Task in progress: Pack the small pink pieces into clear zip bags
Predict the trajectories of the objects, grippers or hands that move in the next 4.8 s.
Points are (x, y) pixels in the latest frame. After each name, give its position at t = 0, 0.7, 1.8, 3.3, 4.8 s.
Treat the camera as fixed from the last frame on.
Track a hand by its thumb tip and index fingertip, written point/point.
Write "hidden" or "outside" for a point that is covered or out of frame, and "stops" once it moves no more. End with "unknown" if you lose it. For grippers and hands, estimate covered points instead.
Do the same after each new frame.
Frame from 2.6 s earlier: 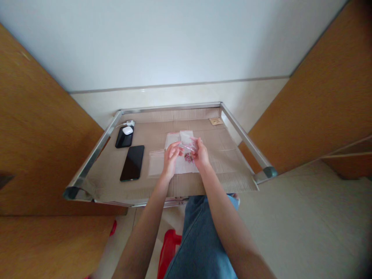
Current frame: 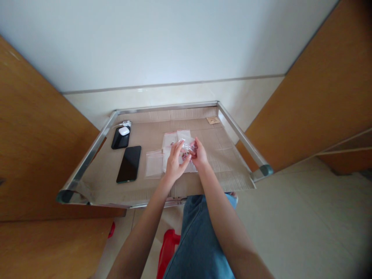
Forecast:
clear zip bag: (188, 149) (186, 148) (182, 150) (153, 162) (149, 164)
left hand: (190, 156)/(184, 141) (184, 143)/(179, 136) (179, 137)/(180, 136) (154, 160)/(150, 156) (175, 150)/(175, 146)

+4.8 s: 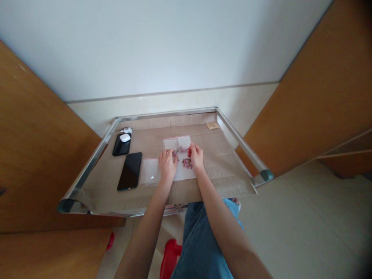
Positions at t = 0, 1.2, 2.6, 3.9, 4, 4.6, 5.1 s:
clear zip bag: (170, 146) (170, 145) (170, 151) (173, 153) stops
left hand: (175, 156)/(175, 152) (175, 153)/(176, 153) (175, 151)/(167, 146) (179, 155)/(177, 155) (180, 156)/(179, 155) stops
right hand: (192, 144)/(189, 151) (191, 143)/(188, 148) (187, 148)/(188, 146) (182, 154)/(181, 155) stops

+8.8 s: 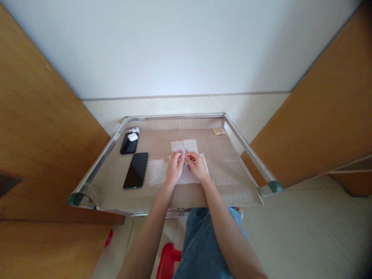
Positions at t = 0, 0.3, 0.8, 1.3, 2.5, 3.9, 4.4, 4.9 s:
clear zip bag: (181, 155) (182, 156) (184, 157) (184, 157) (179, 155) (189, 155) stops
left hand: (184, 156)/(184, 158) (183, 157)/(184, 161) (183, 157)/(183, 160) (182, 157)/(182, 161) (179, 154)/(176, 151) (188, 159)/(184, 152) (186, 159)/(181, 150) (189, 160)/(186, 153)
right hand: (186, 157)/(183, 157) (186, 156)/(185, 158) (192, 153)/(191, 155) (192, 155)/(188, 154) (191, 151)/(187, 154) (201, 146)/(193, 152) (205, 144)/(199, 148) (202, 145)/(195, 149)

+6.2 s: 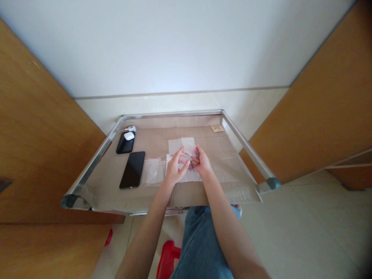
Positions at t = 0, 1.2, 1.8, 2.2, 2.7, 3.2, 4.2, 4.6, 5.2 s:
clear zip bag: (188, 157) (186, 153) (185, 153) (183, 153) (178, 154) (179, 155) (180, 155) (180, 154) (183, 156)
left hand: (188, 161)/(184, 148) (180, 158)/(183, 154) (179, 156)/(177, 149) (176, 155)/(178, 149) (173, 155)/(172, 144) (175, 155)/(173, 145) (176, 155)/(174, 146) (177, 154)/(176, 147) (190, 163)/(185, 144)
right hand: (196, 144)/(197, 152) (194, 145)/(194, 155) (194, 145)/(197, 155) (191, 146)/(194, 156) (200, 145)/(200, 155) (197, 146)/(196, 156) (194, 146)/(191, 152) (188, 148)/(185, 149) (183, 152)/(181, 149)

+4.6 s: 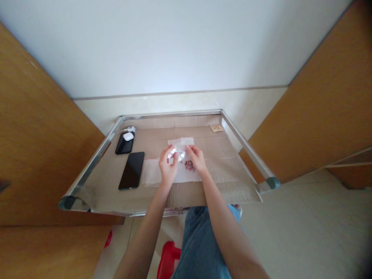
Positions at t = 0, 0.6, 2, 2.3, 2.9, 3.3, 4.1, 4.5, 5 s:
clear zip bag: (179, 154) (183, 156) (160, 165) (160, 165) (160, 165) (160, 165) (157, 169) stops
clear zip bag: (188, 142) (188, 142) (187, 145) (188, 145) (186, 143) (190, 145) (188, 146) (188, 148) (189, 153)
left hand: (177, 154)/(175, 147) (189, 163)/(184, 144) (169, 159)/(159, 153) (166, 158)/(158, 153) (168, 160)/(157, 153) (170, 163)/(160, 150) (168, 160)/(164, 153) (171, 157)/(162, 145) (185, 157)/(187, 153)
right hand: (187, 147)/(185, 149) (182, 152)/(181, 149) (189, 152)/(190, 149) (189, 151)/(191, 148) (193, 146)/(192, 143) (194, 147)/(196, 142) (196, 146)/(196, 143) (195, 145)/(197, 142) (193, 146)/(193, 144)

